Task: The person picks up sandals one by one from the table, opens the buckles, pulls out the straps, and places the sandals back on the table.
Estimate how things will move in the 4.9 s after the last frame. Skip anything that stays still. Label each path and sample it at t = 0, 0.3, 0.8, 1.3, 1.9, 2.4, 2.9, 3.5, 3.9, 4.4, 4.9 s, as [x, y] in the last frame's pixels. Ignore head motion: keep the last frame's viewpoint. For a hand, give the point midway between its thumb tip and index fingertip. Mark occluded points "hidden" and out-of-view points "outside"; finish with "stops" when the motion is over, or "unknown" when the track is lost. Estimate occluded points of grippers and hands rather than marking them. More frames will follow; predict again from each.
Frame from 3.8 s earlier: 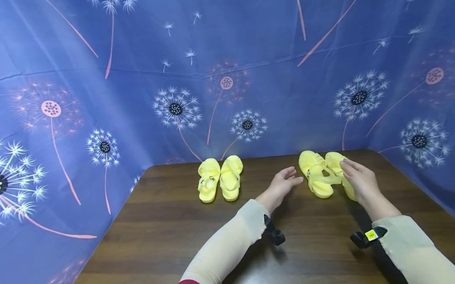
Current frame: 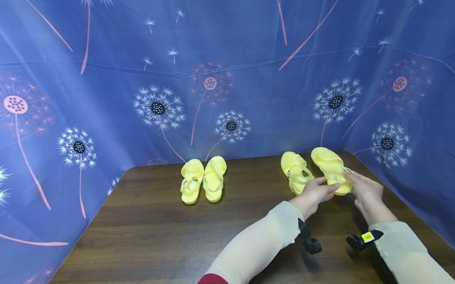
yellow jelly sandal with buckle strap: [331, 169] [327, 166] [310, 162] [286, 163] [263, 178] [255, 190] [248, 207] [243, 217] stops
left hand: [342, 184] [337, 179] [317, 174] [289, 175] [264, 190] [256, 206] [247, 221] [241, 238] [238, 240] [230, 222] [256, 215]
right hand: [351, 171] [347, 167] [328, 161] [305, 163] [281, 177] [274, 190] [265, 207] [258, 222] [257, 223] [265, 225] [264, 233]

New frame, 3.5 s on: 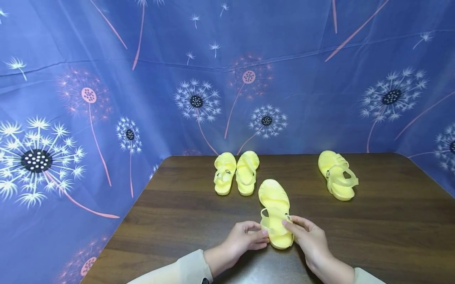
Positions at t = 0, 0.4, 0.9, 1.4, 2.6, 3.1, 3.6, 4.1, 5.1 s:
left hand: [273, 234] [270, 235] [262, 216] [289, 213] [293, 222] stops
right hand: [291, 220] [290, 221] [298, 225] [296, 232] stops

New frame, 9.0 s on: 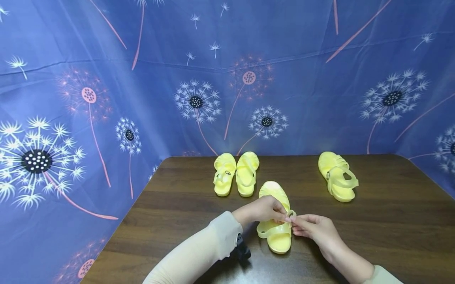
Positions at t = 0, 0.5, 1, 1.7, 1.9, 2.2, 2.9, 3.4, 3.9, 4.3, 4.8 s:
left hand: [293, 223] [292, 224] [293, 224] [292, 227] [293, 228] [294, 227] [288, 221] [288, 221] [288, 221] [287, 220] [285, 219]
right hand: [296, 221] [298, 220] [298, 220] [299, 215] [302, 212] [298, 218] [289, 226] stops

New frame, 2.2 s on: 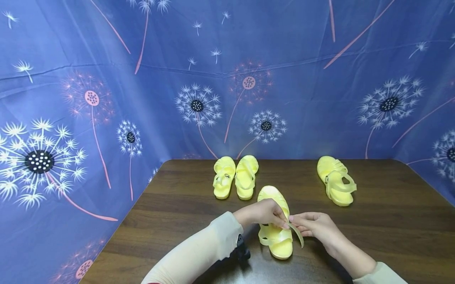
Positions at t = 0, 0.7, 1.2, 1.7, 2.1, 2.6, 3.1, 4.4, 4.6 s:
left hand: [293, 229] [286, 224] [287, 223] [287, 223] [286, 223] [284, 222] stops
right hand: [297, 221] [288, 229] [286, 228] [286, 229] stops

